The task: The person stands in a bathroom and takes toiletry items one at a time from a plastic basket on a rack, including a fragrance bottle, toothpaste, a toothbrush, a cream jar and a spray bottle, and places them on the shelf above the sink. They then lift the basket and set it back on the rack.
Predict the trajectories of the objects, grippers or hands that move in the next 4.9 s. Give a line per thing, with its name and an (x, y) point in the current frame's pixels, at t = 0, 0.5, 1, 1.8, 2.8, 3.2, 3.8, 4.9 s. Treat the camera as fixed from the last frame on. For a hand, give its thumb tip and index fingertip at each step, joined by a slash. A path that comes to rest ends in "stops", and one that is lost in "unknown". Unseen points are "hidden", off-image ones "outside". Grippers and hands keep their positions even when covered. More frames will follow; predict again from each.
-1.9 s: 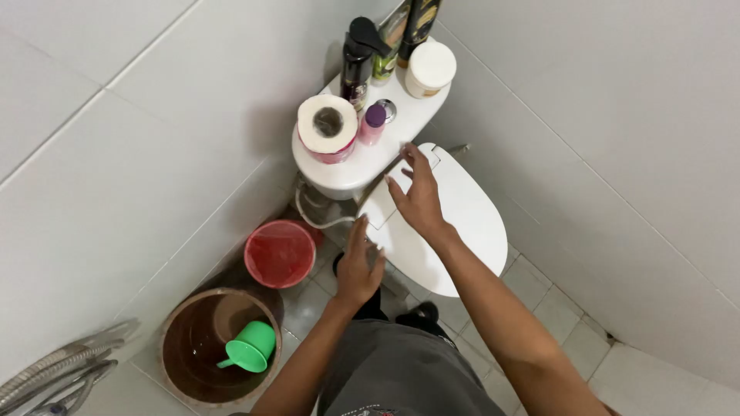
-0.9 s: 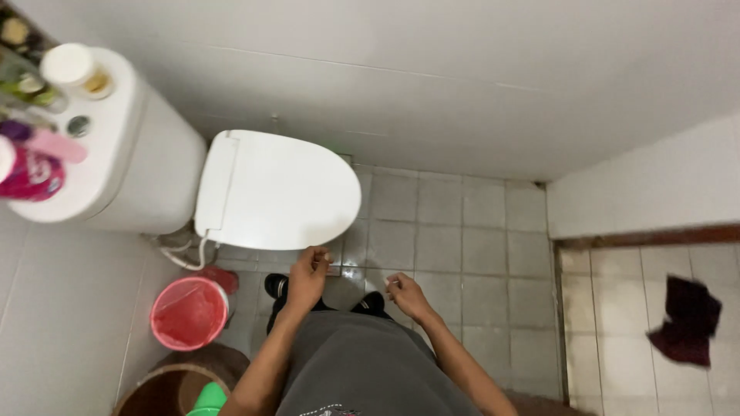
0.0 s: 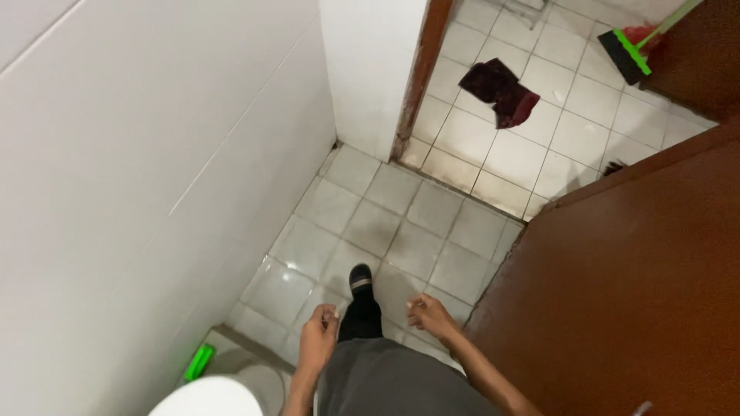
left hand: (335, 313)/(333, 309) (338, 183)/(336, 180) (404, 175)/(403, 175) (435, 171)/(428, 173) (431, 99)/(426, 101) (442, 103)/(438, 109) (483, 79)/(481, 79) outside/(501, 6)
right hand: (410, 304)/(408, 304) (415, 210)/(414, 213) (444, 182)/(441, 186) (483, 176)/(480, 184) (454, 97)/(451, 106) (458, 107)/(455, 114) (510, 87)/(505, 95) outside

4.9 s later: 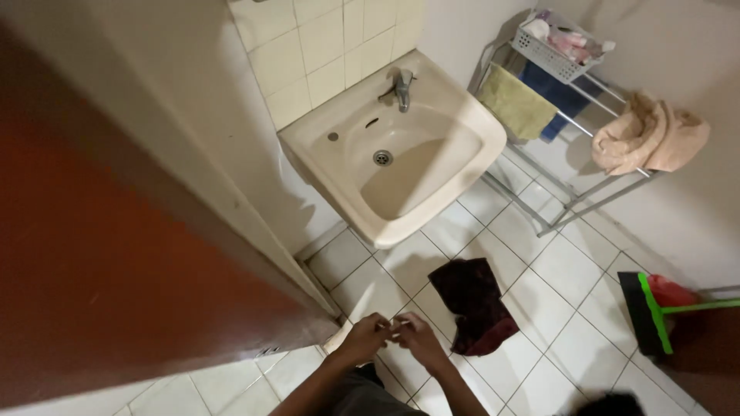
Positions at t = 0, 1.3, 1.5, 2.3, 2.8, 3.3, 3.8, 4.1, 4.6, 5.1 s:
white plastic basket: (557, 46) (557, 46) (557, 46) (557, 46) (557, 46) (557, 46) (559, 40) (570, 36) (598, 46) (612, 21)
left hand: (395, 326)/(389, 330) (526, 226)/(520, 232) (522, 214)/(517, 221) (577, 114)/(574, 123) (530, 111)/(530, 122) (553, 73)/(546, 84) (551, 64)/(542, 75) (557, 61)/(553, 71) (573, 64)/(568, 70) (589, 71)/(582, 78)
right hand: (396, 324)/(394, 321) (571, 222)/(561, 219) (563, 215)/(553, 214) (605, 123)/(595, 129) (583, 99)/(573, 107) (597, 59)/(589, 68) (585, 59)/(581, 62) (597, 58)/(593, 61) (621, 77)/(615, 81) (635, 62)/(643, 77)

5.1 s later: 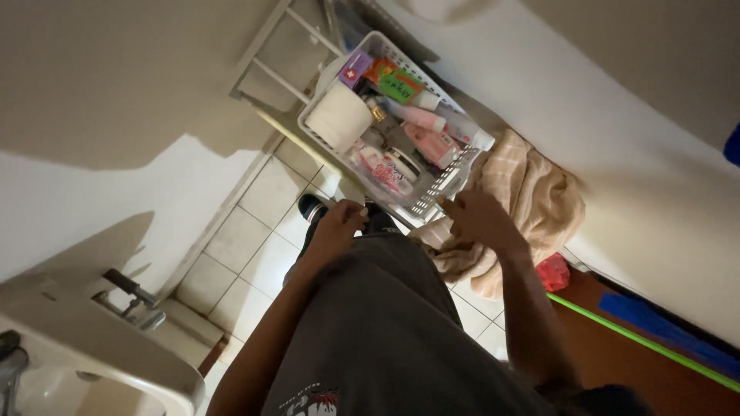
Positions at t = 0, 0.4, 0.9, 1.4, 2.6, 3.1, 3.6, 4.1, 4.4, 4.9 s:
clear plastic bag of cotton with red print: (380, 170) (369, 159) (386, 154) (367, 175) (373, 156) (383, 171) stops
Air Mawar rose water bottle: (468, 131) (468, 131) (468, 131) (468, 131) (468, 131) (468, 131) (460, 125) (476, 114) (411, 132) (284, 281)
left hand: (362, 213)/(361, 209) (345, 218)/(348, 214) (336, 217)/(335, 210) (381, 206)/(354, 184) (380, 220)/(354, 176) (379, 219)/(358, 185) (369, 215)/(350, 196) (368, 213)/(351, 196) (357, 219)/(350, 210) (297, 291)/(301, 271)
right hand: (439, 200)/(454, 220) (371, 171)/(370, 138) (397, 160)/(400, 145) (370, 197)/(381, 169) (397, 170)/(381, 142) (411, 144)/(413, 122) (468, 138)/(480, 121) (483, 108)/(503, 95) (447, 101)/(442, 107) (293, 232)/(300, 222)

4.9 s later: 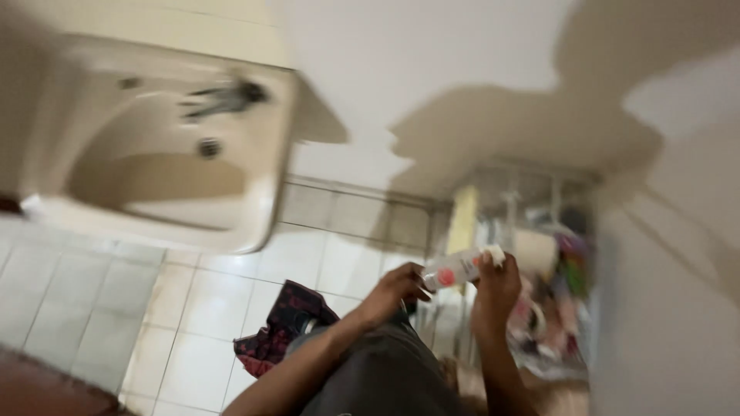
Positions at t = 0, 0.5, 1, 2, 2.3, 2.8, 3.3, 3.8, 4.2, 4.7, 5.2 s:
Air Mawar rose water bottle: (460, 268) (263, 284) (76, 283) outside outside outside outside outside outside outside outside
left hand: (415, 280)/(426, 276) (246, 303)/(264, 302) (66, 314)/(98, 310) outside outside outside outside outside outside outside (45, 166)/(47, 156)
right hand: (488, 256)/(486, 257) (294, 246)/(297, 245) (119, 285)/(129, 266) outside outside outside outside outside outside outside (142, 213)/(147, 211)

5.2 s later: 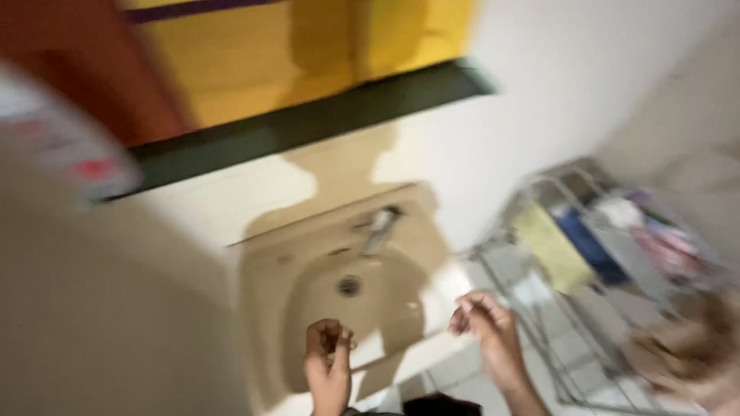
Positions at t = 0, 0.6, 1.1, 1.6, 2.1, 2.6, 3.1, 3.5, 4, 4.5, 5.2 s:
clear plastic bag of cotton with red print: hidden (655, 248) (655, 248) (655, 248) (655, 248) (653, 237) outside (693, 225) (683, 217) (683, 217) hidden
left hand: (344, 329)/(336, 323) (599, 335)/(592, 326) (627, 296)/(618, 294) (639, 245)/(627, 245) (611, 221)/(598, 222) (645, 222)/(630, 220) (657, 224)/(642, 221) (703, 236)/(681, 211) (691, 234)/(666, 209) (714, 249)/(707, 234) (692, 236)/(690, 227)
right hand: (465, 305)/(458, 306) (671, 415)/(659, 415) (698, 394)/(686, 395) (687, 303)/(678, 306) (711, 256)/(713, 250) (672, 251)/(669, 236) outside (700, 241)/(705, 234) (694, 224)/(711, 212) (692, 223)/(704, 216) (710, 242)/(707, 231)

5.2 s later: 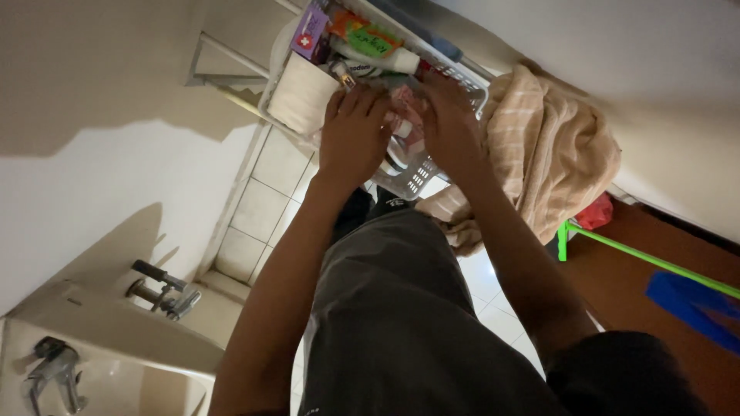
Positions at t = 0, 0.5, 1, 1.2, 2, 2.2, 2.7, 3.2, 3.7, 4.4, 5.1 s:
green and white Pepsodent toothpaste tube: (364, 69) (364, 69) (375, 71) (414, 83) (253, 159) (173, 253) outside outside outside outside outside
left hand: (392, 126)/(389, 101) (379, 129)/(381, 98) (379, 127)/(379, 102) (377, 126)/(374, 102) (257, 177)/(265, 149) (192, 249)/(209, 217) outside outside outside outside outside
right hand: (425, 107)/(419, 85) (406, 90)/(387, 64) (409, 82)/(418, 73) (451, 82)/(454, 76) (326, 185)/(320, 179) (268, 201)/(262, 196) (112, 388)/(98, 361) outside outside outside outside

